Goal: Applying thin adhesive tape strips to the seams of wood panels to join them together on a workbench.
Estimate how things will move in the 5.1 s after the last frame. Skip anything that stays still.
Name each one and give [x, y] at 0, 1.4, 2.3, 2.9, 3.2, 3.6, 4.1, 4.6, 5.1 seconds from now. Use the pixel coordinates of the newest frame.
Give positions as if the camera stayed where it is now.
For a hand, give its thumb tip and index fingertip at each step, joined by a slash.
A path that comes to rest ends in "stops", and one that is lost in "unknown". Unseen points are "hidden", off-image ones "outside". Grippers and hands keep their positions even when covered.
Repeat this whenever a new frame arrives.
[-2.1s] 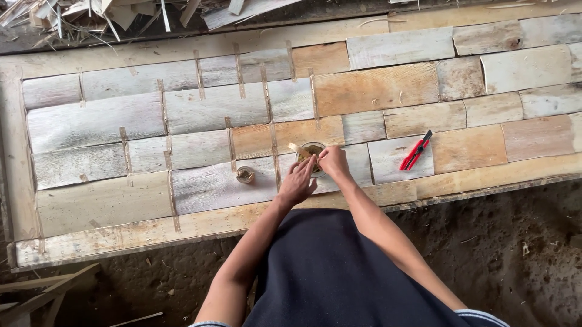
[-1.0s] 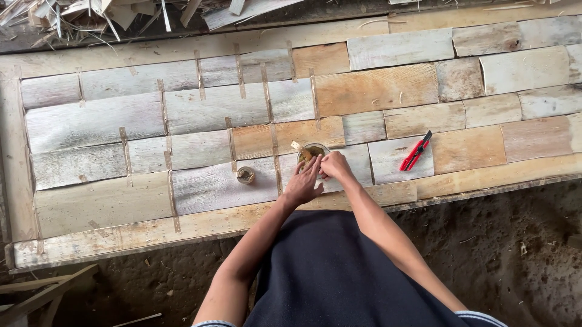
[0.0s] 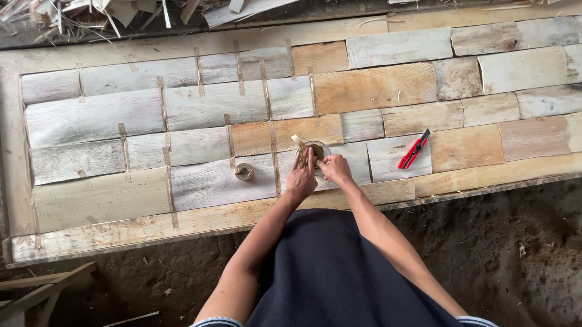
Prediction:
clear bowl with brown sponge: [315, 154] [315, 154] [315, 154] [315, 154] [315, 154] [315, 154] [310, 156] [287, 150] [287, 149]
thin brown tape strip: [302, 147] [360, 157] [339, 147] [332, 152] [329, 150] [329, 160] [359, 154] [360, 149] [365, 147]
left hand: [314, 181]/[312, 152] [330, 162]/[334, 156] [337, 154]/[334, 142] [332, 157]/[327, 145] [328, 154]/[324, 144] [314, 151]/[310, 142] [293, 160]/[293, 160] [312, 155]/[307, 142] [357, 158]/[354, 136]
right hand: [321, 164]/[320, 167] [361, 155]/[361, 162] [346, 155]/[345, 150] [337, 156]/[336, 154] [334, 154]/[333, 150] [339, 152]/[339, 149] [366, 154]/[365, 151] [370, 147]/[367, 145] [380, 142]/[376, 140]

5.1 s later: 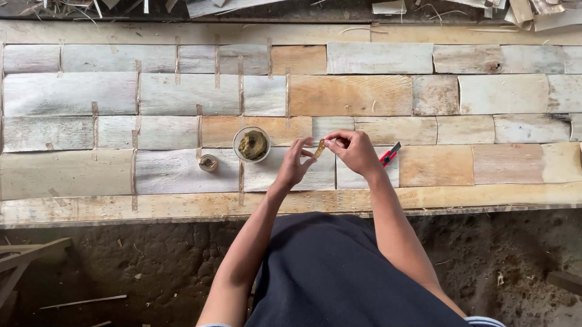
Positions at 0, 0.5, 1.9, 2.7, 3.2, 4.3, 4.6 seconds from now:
thin brown tape strip: [319, 149] [320, 144] [310, 133] stops
left hand: [315, 160]/[314, 138] [315, 166]/[307, 150] [312, 154]/[304, 149] [311, 155]/[305, 149] [310, 155]/[305, 150] [308, 148]/[307, 147] [307, 148]/[306, 147]
right hand: [329, 145]/[326, 143] [327, 123]/[325, 121] [310, 115]/[309, 113] [310, 117]/[310, 113] [310, 117]/[313, 105] [313, 155]/[313, 156] [311, 154]/[312, 157]

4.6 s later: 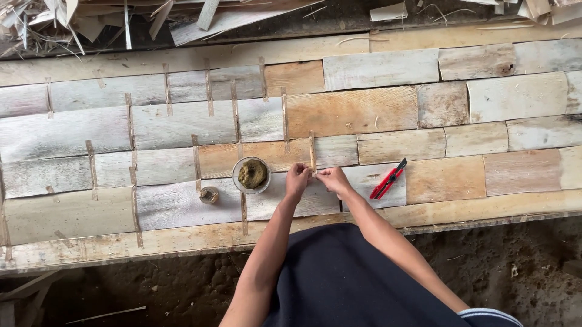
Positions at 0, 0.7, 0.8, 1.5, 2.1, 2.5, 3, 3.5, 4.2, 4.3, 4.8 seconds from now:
left hand: [310, 170]/[310, 168] [298, 161]/[306, 151] [302, 163]/[308, 150] [300, 155]/[309, 136] [301, 155]/[310, 140] [305, 159]/[311, 148] [303, 171]/[314, 162] [303, 179]/[315, 168] [303, 192]/[315, 173] [303, 193]/[316, 174] [300, 195]/[315, 178]
right hand: [315, 176]/[317, 178] [316, 175]/[317, 178] [317, 175]/[317, 178] [317, 176]/[316, 177] [318, 175]/[316, 176] [318, 176]/[316, 177] [316, 176]/[314, 177] [316, 175]/[316, 178] [330, 174]/[319, 167] [325, 176]/[313, 164] [321, 177]/[314, 158]

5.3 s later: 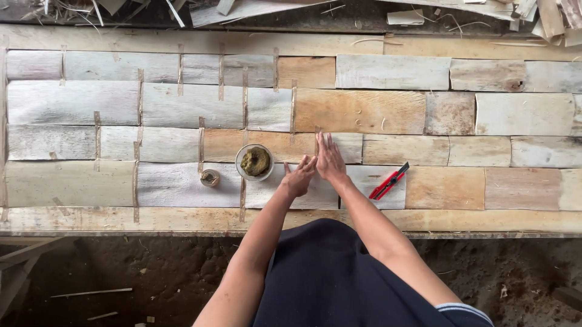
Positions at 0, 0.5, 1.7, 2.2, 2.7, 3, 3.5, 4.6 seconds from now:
small brown tape roll: [210, 178] [210, 178] [210, 178] [210, 178] [210, 178] [211, 178] [227, 189] [225, 203]
red utility knife: [389, 182] [389, 182] [428, 177] [428, 188] stops
left hand: [301, 188]/[318, 172] [304, 186]/[321, 171] [300, 207]/[306, 199] [248, 197]/[242, 196] [219, 193]/[196, 173] [217, 188]/[205, 171] [235, 197]/[219, 184] [238, 213]/[223, 191]
right hand: [322, 154]/[319, 132] [320, 158]/[318, 133] [417, 185]/[431, 185] [381, 190]/[386, 187] [319, 196]/[318, 196] [309, 205]/[309, 203] [270, 215]/[269, 214] [243, 201]/[234, 196]

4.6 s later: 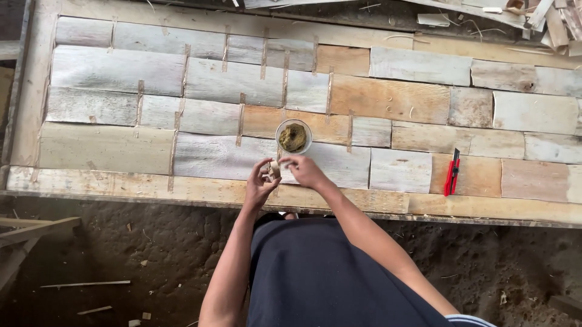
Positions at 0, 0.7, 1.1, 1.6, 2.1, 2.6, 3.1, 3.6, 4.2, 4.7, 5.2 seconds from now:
small brown tape roll: [273, 170] [283, 174] [287, 180] [286, 181] [300, 180] [298, 181] [298, 177] stops
left hand: [284, 179]/[271, 158] [297, 184]/[290, 160] [296, 194]/[293, 166] [297, 192]/[288, 177] [305, 187]/[309, 172] [303, 183]/[308, 172] [299, 179]/[305, 171] [300, 174]/[305, 172] [303, 175]/[304, 172] [303, 178]/[306, 168] [307, 173]/[309, 171]
right hand: [289, 169]/[280, 165] [290, 179]/[292, 170] [296, 180]/[296, 173] [300, 179]/[301, 176] [312, 171]/[318, 157] [308, 177]/[317, 153] [313, 169]/[325, 150] [305, 177]/[318, 150] [312, 168]/[322, 150] [310, 168]/[320, 149] [306, 174]/[313, 152]

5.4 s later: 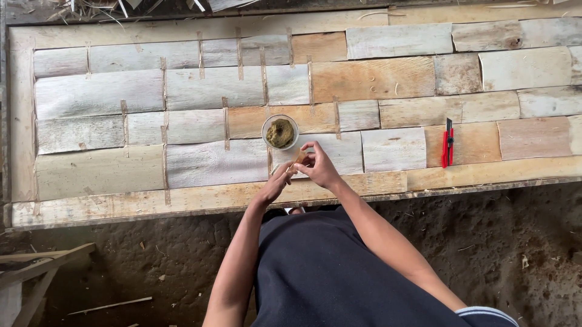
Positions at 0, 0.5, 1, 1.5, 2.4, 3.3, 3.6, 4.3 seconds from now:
small brown tape roll: [288, 171] [290, 170] [290, 166] [280, 159] [262, 154] [256, 161] stops
thin brown tape strip: [300, 159] [303, 157] [298, 151] [316, 131] [254, 115] [268, 127] stops
left hand: [293, 170]/[298, 164] [294, 168]/[298, 164] [293, 160]/[304, 155] [278, 154]/[286, 148] [263, 153]/[266, 148] [289, 160]/[282, 133] [289, 161]/[283, 132] [289, 157]/[282, 126]
right hand: [296, 166]/[301, 147] [295, 167]/[301, 146] [293, 161]/[305, 142] [313, 139]/[327, 127] [276, 120]/[277, 119] [288, 138]/[287, 143] stops

